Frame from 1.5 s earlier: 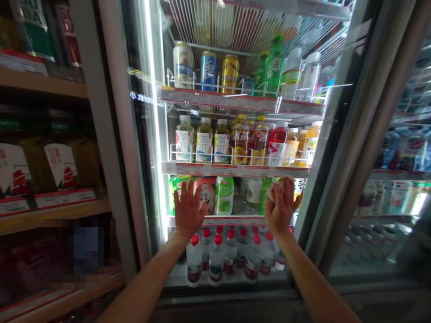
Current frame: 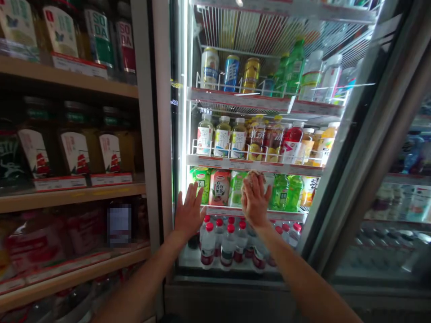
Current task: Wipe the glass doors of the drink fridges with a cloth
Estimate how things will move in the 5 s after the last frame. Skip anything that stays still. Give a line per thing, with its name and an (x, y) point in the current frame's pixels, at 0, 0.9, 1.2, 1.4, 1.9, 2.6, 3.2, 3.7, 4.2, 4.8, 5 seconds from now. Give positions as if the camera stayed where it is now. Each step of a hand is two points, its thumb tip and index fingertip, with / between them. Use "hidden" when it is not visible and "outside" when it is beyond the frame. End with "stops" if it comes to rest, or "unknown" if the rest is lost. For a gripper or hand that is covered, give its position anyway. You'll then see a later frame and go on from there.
small crumpled cloth: (253, 186) (299, 196) (316, 199) (300, 195) (297, 196) (249, 189) (220, 185) (202, 200) (189, 200) (244, 167) (237, 192)
left hand: (204, 205)/(202, 188) (218, 205)/(210, 188) (217, 205)/(210, 188) (218, 206)/(210, 189) (217, 208)/(211, 192) (201, 214)/(198, 196) (190, 214)/(188, 197) (177, 211)/(175, 192) (171, 210)/(168, 189) (197, 196)/(196, 177) (208, 195)/(208, 176)
right hand: (241, 194)/(239, 181) (286, 202)/(290, 188) (300, 200)/(307, 188) (290, 200)/(296, 187) (288, 201)/(293, 187) (244, 200)/(234, 186) (221, 200)/(211, 189) (203, 206)/(190, 198) (192, 207)/(179, 202) (239, 186)/(230, 173) (241, 197)/(228, 187)

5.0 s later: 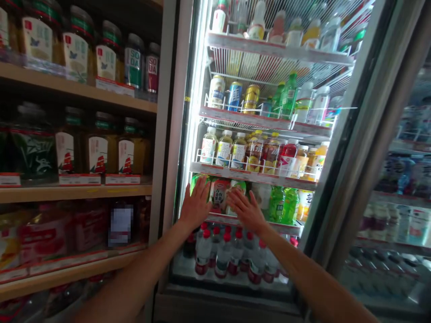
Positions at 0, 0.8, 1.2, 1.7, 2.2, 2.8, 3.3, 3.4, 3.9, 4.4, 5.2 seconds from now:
small crumpled cloth: (235, 198) (259, 201) (274, 198) (285, 205) (315, 196) (301, 166) (251, 171) (260, 164) (261, 145) (255, 141) (265, 148)
left hand: (208, 200)/(209, 182) (226, 201)/(231, 183) (235, 203)/(240, 185) (236, 204)/(241, 186) (222, 190)/(221, 172) (210, 181)/(205, 161) (208, 178)/(199, 157) stops
right hand: (238, 203)/(227, 194) (255, 205)/(250, 194) (269, 203)/(265, 190) (281, 209)/(277, 195) (303, 198)/(311, 185) (289, 175)/(295, 159) (254, 178)/(247, 164) (258, 175)/(252, 160) (249, 158)/(245, 143) (248, 157)/(243, 142) (256, 163)/(252, 148)

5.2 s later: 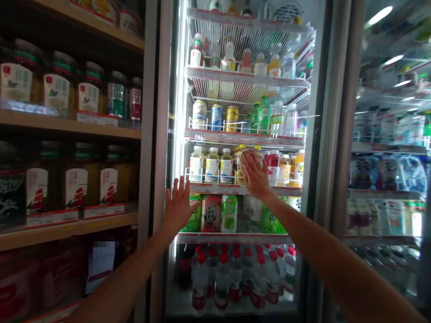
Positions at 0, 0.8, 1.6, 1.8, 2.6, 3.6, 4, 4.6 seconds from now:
small crumpled cloth: (249, 163) (233, 167) (307, 164) (278, 164) (257, 157) (223, 163) (215, 168) (226, 162)
left hand: (198, 199)/(188, 180) (187, 186)/(183, 170) (197, 171)/(187, 154) (197, 171)/(187, 154) (197, 171)/(187, 154) (193, 176)/(188, 160) (190, 181)/(188, 164) (188, 188)/(186, 172)
right hand: (243, 178)/(237, 164) (232, 181)/(223, 167) (300, 162)/(307, 149) (272, 170)/(272, 157) (249, 166)/(249, 149) (223, 174)/(213, 162) (217, 181)/(205, 170) (225, 175)/(216, 161)

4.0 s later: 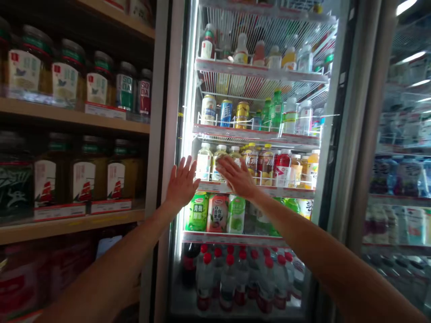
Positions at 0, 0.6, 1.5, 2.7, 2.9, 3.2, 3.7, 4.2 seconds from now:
small crumpled cloth: (225, 166) (236, 160) (240, 184) (261, 184) (306, 174) (276, 186) (310, 186) (321, 194)
left hand: (198, 178)/(196, 160) (196, 186)/(194, 169) (213, 179)/(212, 162) (220, 185)/(219, 167) (232, 197)/(234, 179) (233, 197)/(234, 179) (235, 201)/(233, 183) (244, 226)/(249, 210)
right hand: (226, 179)/(214, 167) (235, 173)/(226, 158) (244, 190)/(234, 180) (265, 192)/(256, 180) (295, 181)/(300, 166) (280, 192)/(276, 177) (297, 194)/(303, 179) (308, 202)/(316, 188)

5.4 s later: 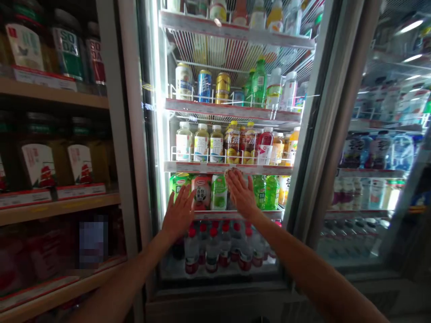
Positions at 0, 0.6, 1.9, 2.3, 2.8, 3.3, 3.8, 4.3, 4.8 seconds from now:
small crumpled cloth: (234, 179) (210, 207) (216, 199) (228, 201) (235, 187) (210, 176) (188, 204) (204, 191) (239, 187)
left hand: (193, 208)/(197, 191) (178, 212)/(183, 193) (184, 213)/(188, 196) (196, 213)/(201, 196) (199, 213)/(204, 197) (166, 214)/(171, 196) (159, 218)/(165, 200) (168, 212)/(173, 194) (195, 210)/(201, 192)
right hand: (232, 198)/(223, 185) (216, 210)/(202, 201) (221, 206)/(208, 197) (230, 209)/(220, 199) (233, 204)/(225, 192) (210, 196)/(200, 184) (192, 209)/(178, 202) (207, 205)/(194, 196) (237, 204)/(230, 191)

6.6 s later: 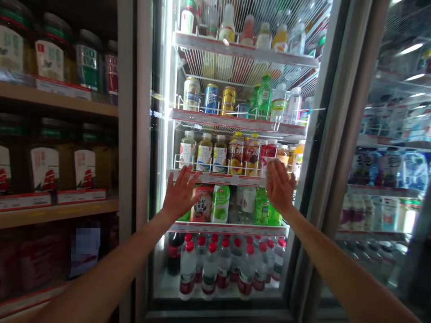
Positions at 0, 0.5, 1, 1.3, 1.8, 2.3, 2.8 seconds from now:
small crumpled cloth: (275, 172) (284, 167) (253, 166) (253, 154) (218, 169) (200, 173) (195, 148)
left hand: (203, 192)/(199, 173) (200, 192)/(199, 174) (201, 192)/(199, 174) (194, 189)/(187, 167) (181, 187)/(173, 164) (176, 189)/(170, 169) (162, 191)/(160, 173)
right hand: (266, 181)/(265, 165) (271, 173)/(277, 157) (248, 178)/(248, 161) (243, 169)/(241, 152) (220, 179)/(212, 164) (203, 182)/(190, 171) (192, 168)/(180, 153)

